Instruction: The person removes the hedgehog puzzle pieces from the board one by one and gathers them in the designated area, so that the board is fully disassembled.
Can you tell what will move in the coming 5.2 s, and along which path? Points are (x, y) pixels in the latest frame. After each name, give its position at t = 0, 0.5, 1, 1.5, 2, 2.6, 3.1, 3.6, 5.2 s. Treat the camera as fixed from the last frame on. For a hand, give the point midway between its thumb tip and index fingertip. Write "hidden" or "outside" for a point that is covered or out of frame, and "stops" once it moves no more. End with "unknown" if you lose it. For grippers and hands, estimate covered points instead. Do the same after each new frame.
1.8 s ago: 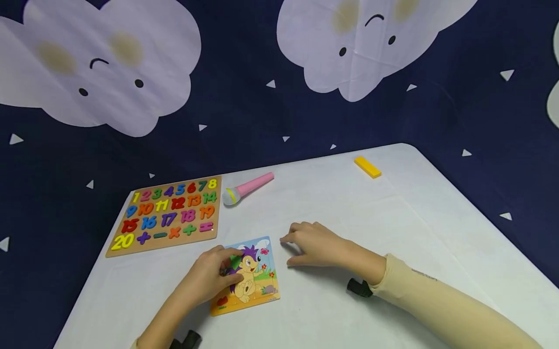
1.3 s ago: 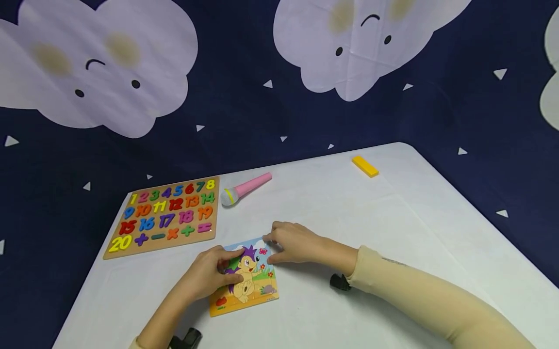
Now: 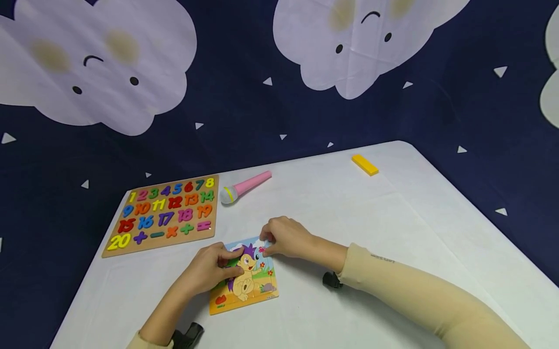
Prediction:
puzzle piece with white cloud and pink butterfly: (259, 248) (259, 248) (257, 247) (256, 247) (257, 248) (272, 240) (306, 228) (340, 217) (361, 211)
right hand: (262, 250) (262, 250) (261, 250) (259, 249) (261, 248) (278, 240) (313, 229) (348, 218) (367, 210)

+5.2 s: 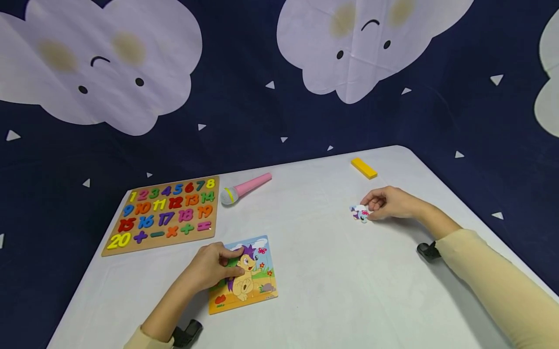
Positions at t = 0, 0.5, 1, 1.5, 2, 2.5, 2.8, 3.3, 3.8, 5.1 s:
left hand: (244, 262) (244, 262) (244, 262) (245, 262) (244, 261) (229, 258) (225, 261) (229, 268) (229, 268) unknown
right hand: (366, 213) (367, 213) (366, 212) (367, 213) (366, 210) (346, 210) (324, 213) (287, 233) (265, 247) (248, 252)

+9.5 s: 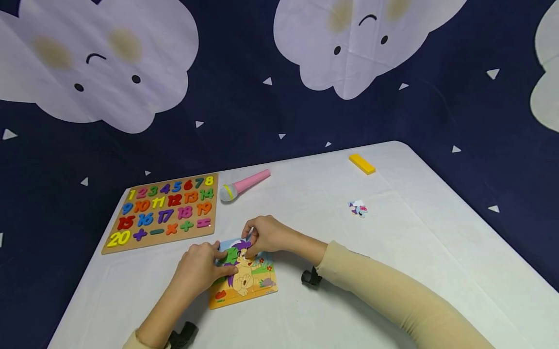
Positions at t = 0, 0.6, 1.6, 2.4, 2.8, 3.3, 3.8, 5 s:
puzzle piece with purple spikes and green tab: (240, 246) (247, 242) (307, 213) (323, 211) stops
left hand: (233, 263) (231, 262) (231, 262) (231, 262) (231, 262) (231, 262) (230, 261) (217, 264)
right hand: (245, 250) (253, 245) (313, 213) (328, 211) (328, 211) (329, 212) (329, 212) (252, 238)

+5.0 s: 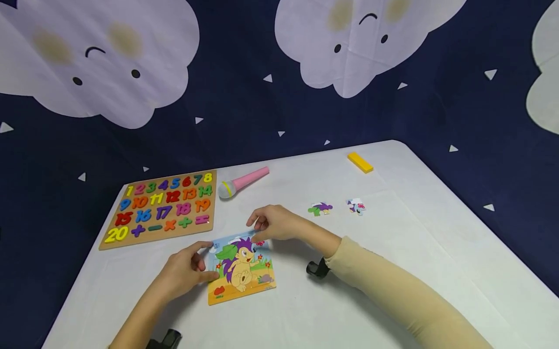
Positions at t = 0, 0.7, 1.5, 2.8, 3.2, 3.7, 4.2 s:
puzzle piece with blue sky and green tree: (222, 251) (222, 250) (222, 250) (222, 249) (225, 247) (243, 232) (269, 219)
right hand: (251, 235) (225, 254) (224, 254) (223, 252) (226, 249) (246, 233) (271, 219)

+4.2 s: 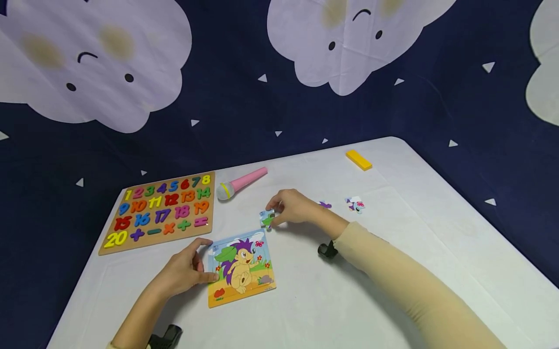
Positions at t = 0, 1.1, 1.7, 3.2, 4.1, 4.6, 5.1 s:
puzzle piece with blue sky and green tree: (267, 219) (282, 215) stops
left hand: (216, 260) (216, 260) (216, 260) (236, 270) stops
right hand: (270, 219) (285, 215) (285, 216) (260, 255) (255, 261) stops

